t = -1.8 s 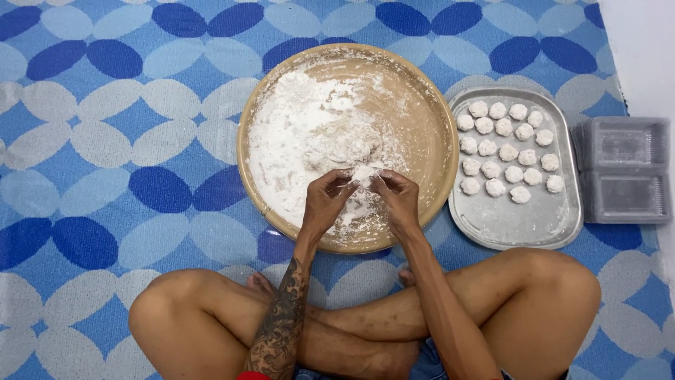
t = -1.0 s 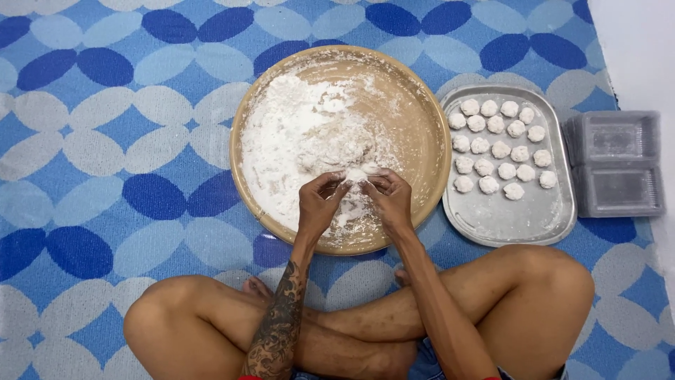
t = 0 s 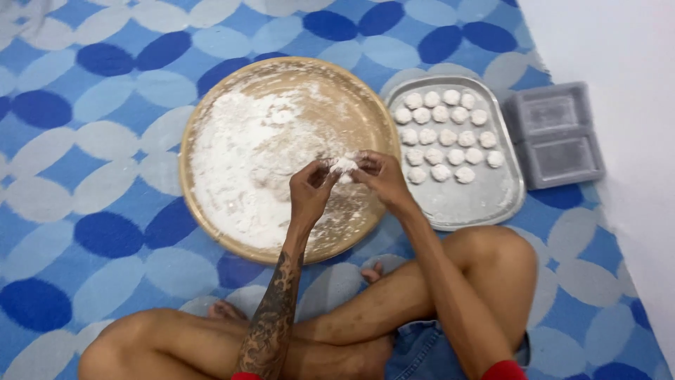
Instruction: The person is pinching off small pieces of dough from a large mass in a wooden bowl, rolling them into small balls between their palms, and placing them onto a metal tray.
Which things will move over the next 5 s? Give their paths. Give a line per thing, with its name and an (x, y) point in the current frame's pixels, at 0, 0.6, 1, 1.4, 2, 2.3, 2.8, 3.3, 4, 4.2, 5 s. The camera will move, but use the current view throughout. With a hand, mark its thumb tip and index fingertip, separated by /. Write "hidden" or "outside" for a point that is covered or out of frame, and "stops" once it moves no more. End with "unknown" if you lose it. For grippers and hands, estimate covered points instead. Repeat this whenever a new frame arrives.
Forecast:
small floured dough ball: (344, 167) (460, 147) (484, 167) (485, 168) (468, 157) stops
metal tray: (452, 152) (452, 152) (452, 152) (452, 152) (454, 145) (451, 146) (447, 136) (448, 132) (442, 136) stops
left hand: (341, 172)/(334, 168) (447, 151)/(447, 142) (474, 174)/(474, 155) (464, 188)/(475, 172) (474, 230)/(491, 190) (473, 231)/(489, 189) (474, 217)/(486, 177) (459, 211)/(466, 178) (265, 198)/(246, 165) (274, 191)/(261, 162) (260, 187)/(258, 175)
right hand: (348, 170)/(351, 158) (462, 148)/(467, 138) (482, 173)/(487, 162) (491, 192)/(489, 168) (510, 213)/(504, 193) (508, 213)/(500, 185) (513, 207)/(502, 190) (507, 196)/(502, 188) (325, 190)/(318, 174) (307, 199)/(299, 180) (297, 187)/(293, 174)

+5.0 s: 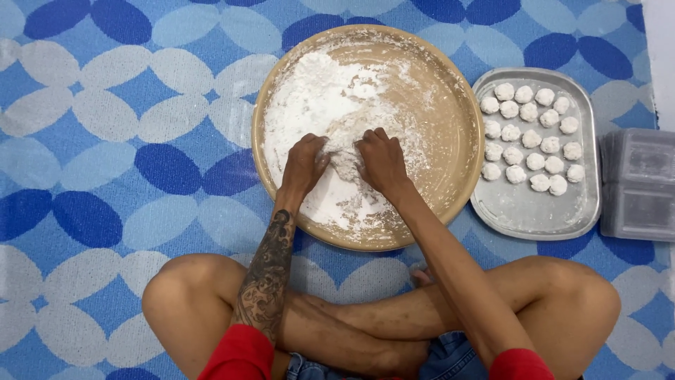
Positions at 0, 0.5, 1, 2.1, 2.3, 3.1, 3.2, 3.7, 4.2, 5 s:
small floured dough ball: hidden hidden hidden (327, 152) (321, 155) (312, 166) (318, 165) (328, 162) (323, 165) (289, 174)
left hand: (328, 156)/(329, 143) (318, 161)/(320, 144) (319, 162)/(327, 147) (334, 157)/(324, 157) (329, 159)/(324, 158) (326, 172)/(311, 144) (328, 182)/(321, 148) (327, 170)/(324, 158) (333, 170)/(324, 164) (301, 180)/(292, 170)
right hand: (361, 165)/(361, 150) (361, 164)/(359, 152) (360, 166)/(356, 149) (335, 171)/(335, 143) (331, 168)/(327, 147) (336, 171)/(333, 156) (334, 171)/(334, 154) (338, 179)/(333, 152) (332, 176)/(331, 155) (338, 176)/(333, 153)

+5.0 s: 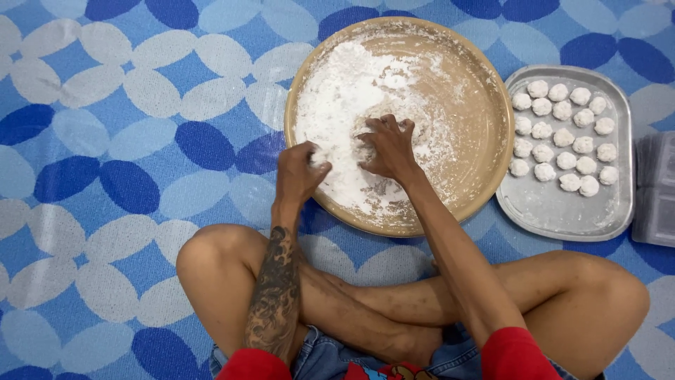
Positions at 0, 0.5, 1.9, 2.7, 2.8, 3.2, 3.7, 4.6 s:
small floured dough ball: (317, 157) (350, 158) (332, 154) (335, 154) (336, 154) (339, 155) (343, 155) (352, 163)
left hand: (329, 164)/(321, 154) (361, 171)/(349, 146) (337, 157)/(335, 152) (342, 159)/(340, 151) (341, 158)/(339, 151) (344, 161)/(343, 153) (348, 161)/(347, 153) (359, 167)/(356, 162)
right hand: (364, 164)/(360, 142) (358, 168)/(355, 150) (355, 176)/(356, 169) (361, 178)/(363, 174) (364, 179)/(367, 175) (365, 186)/(368, 175) (364, 187)/(370, 174) (374, 185)/(382, 170)

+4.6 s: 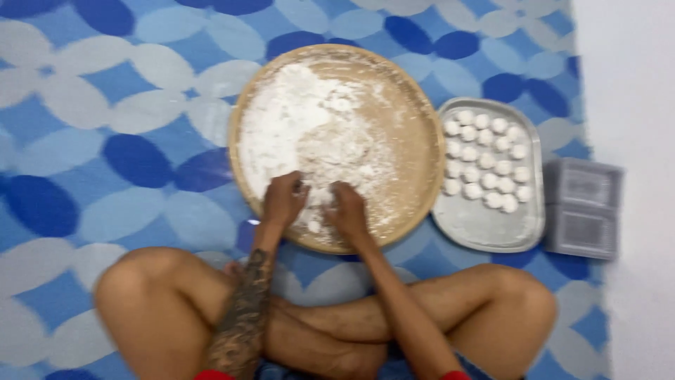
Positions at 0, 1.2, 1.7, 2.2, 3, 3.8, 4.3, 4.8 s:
small floured dough ball: (301, 185) (342, 183) (351, 178) stops
left hand: (308, 189)/(305, 183) (332, 188)/(333, 179) (348, 187)/(344, 177) (346, 185)/(340, 172) (341, 189)/(342, 171) (345, 182)/(341, 174) stops
right hand: (323, 206)/(330, 191) (341, 194)/(352, 178) (354, 186)/(361, 177) (357, 183)/(360, 173) (353, 184)/(360, 173) (348, 185)/(355, 175) (350, 186)/(361, 173) (360, 180)/(364, 174)

